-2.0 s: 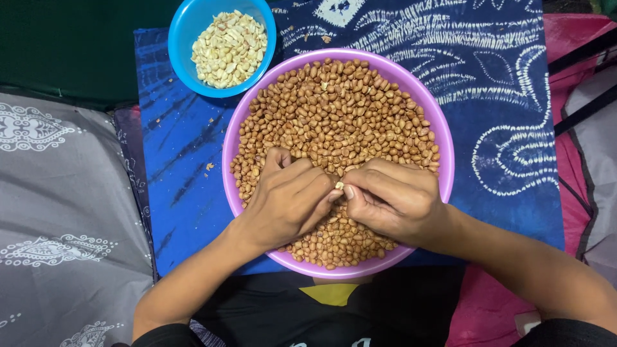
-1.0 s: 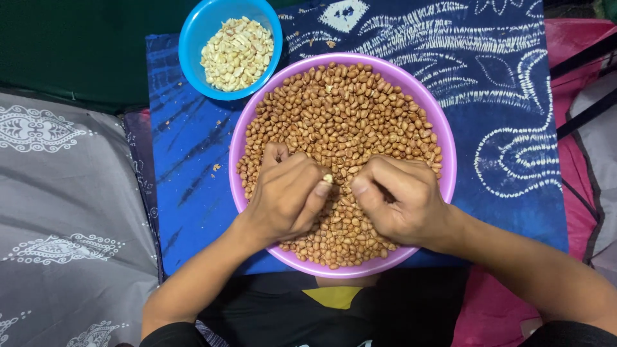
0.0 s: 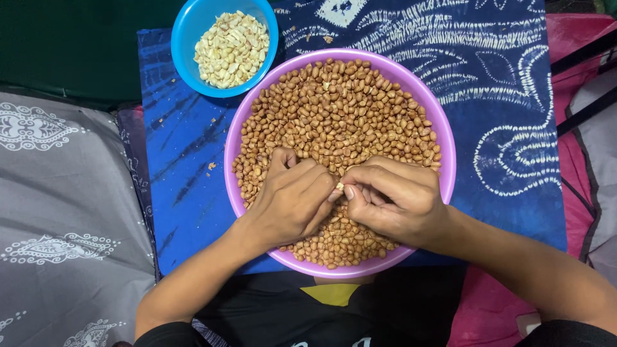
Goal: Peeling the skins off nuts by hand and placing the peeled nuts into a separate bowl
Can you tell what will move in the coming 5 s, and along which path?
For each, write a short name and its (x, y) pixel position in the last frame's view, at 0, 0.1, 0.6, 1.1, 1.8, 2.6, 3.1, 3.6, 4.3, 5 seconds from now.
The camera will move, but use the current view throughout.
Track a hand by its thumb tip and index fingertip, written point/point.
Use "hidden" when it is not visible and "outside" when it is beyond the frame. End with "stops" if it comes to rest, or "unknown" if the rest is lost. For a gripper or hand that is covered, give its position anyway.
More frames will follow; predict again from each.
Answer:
small pale peanut: (340, 186) (340, 188) (341, 189) (340, 189) (327, 183) (335, 182) (334, 183) (337, 187) stops
left hand: (339, 194)/(330, 195) (339, 194)/(329, 194) (340, 201)/(333, 192) (340, 200)/(332, 193) (324, 190)/(333, 186) (332, 192)/(338, 176) (340, 189)/(337, 172) (344, 184)/(334, 182) (347, 194)/(336, 189) (344, 193)/(340, 180)
right hand: (350, 187)/(345, 186) (349, 187)/(342, 187) (353, 185)/(338, 182) (353, 186)/(344, 186) (355, 184)/(360, 193) (349, 185)/(342, 182) (348, 182)/(342, 182) (347, 186)/(336, 185) (352, 190)/(338, 187) (351, 188)/(343, 190)

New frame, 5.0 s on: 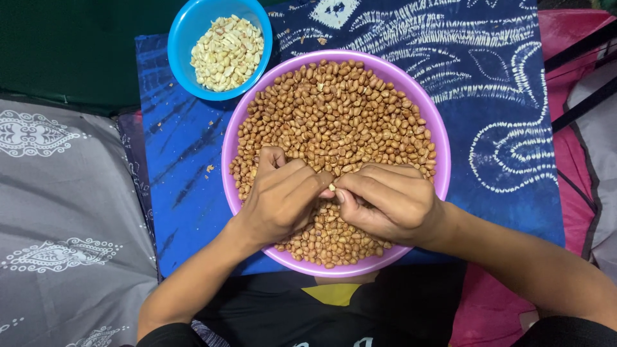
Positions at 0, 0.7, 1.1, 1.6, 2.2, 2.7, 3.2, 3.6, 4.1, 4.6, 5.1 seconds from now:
left hand: (339, 192)/(335, 179) (344, 193)/(333, 192) (333, 193)/(341, 177) (333, 185)/(338, 169) (337, 174)/(328, 179) (336, 176)/(328, 184) (335, 184)/(332, 186) (333, 168)/(324, 169) (333, 171)/(323, 174) (331, 177)/(326, 180) (332, 185)/(334, 178)
right hand: (345, 187)/(337, 189) (342, 193)/(335, 187) (356, 184)/(353, 189) (348, 183)/(343, 182) (343, 183)/(340, 185) (343, 186)/(341, 188) (349, 176)/(343, 173) (356, 171)/(365, 187) (342, 178)/(338, 179) (342, 183)/(335, 183) (341, 183)/(336, 186)

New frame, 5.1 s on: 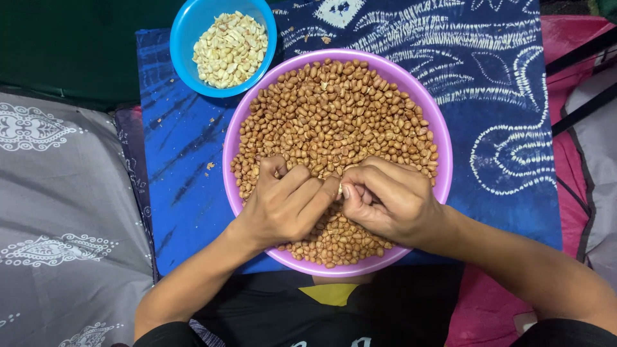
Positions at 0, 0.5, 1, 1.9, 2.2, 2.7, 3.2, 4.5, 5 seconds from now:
small pale peanut: (340, 191) (334, 179) (333, 180) (343, 186) (341, 187) (340, 183) (341, 188) (334, 178) (335, 181)
right hand: (346, 184)/(341, 186) (363, 176)/(365, 193) (352, 179)/(342, 174) (351, 182)/(340, 180) (353, 182)/(341, 183) (349, 183)/(342, 182) (348, 187)/(340, 182) (347, 181)/(337, 176) (348, 183)/(343, 180)

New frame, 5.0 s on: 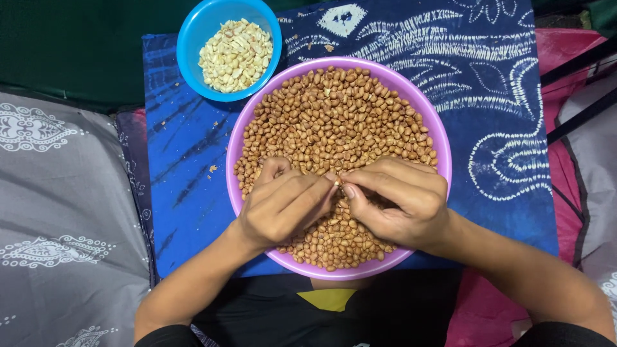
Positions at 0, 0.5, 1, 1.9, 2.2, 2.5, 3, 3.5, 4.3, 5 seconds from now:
small pale peanut: (337, 183) (342, 187) (344, 191) (346, 191) (345, 193) (345, 193) (347, 191) (347, 190) (343, 193) (344, 195)
left hand: (336, 188)/(336, 182) (335, 191)/(339, 187) (338, 198)/(342, 191) (337, 196)/(343, 190) (338, 197)/(346, 191) (337, 198)/(343, 191) (341, 198)/(345, 191) (340, 194)/(344, 189) (339, 202)/(342, 191) (340, 200)/(345, 193)

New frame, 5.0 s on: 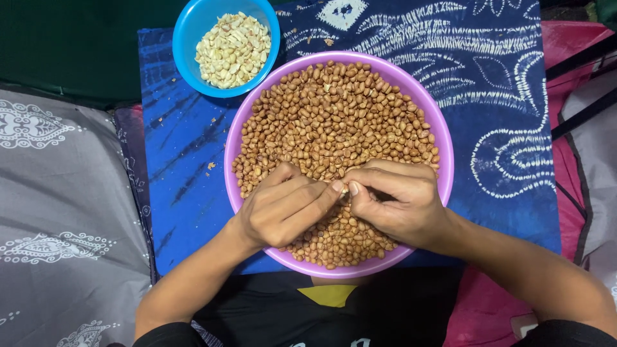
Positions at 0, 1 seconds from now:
right hand: (359, 182)/(338, 181) (360, 195)/(337, 192)

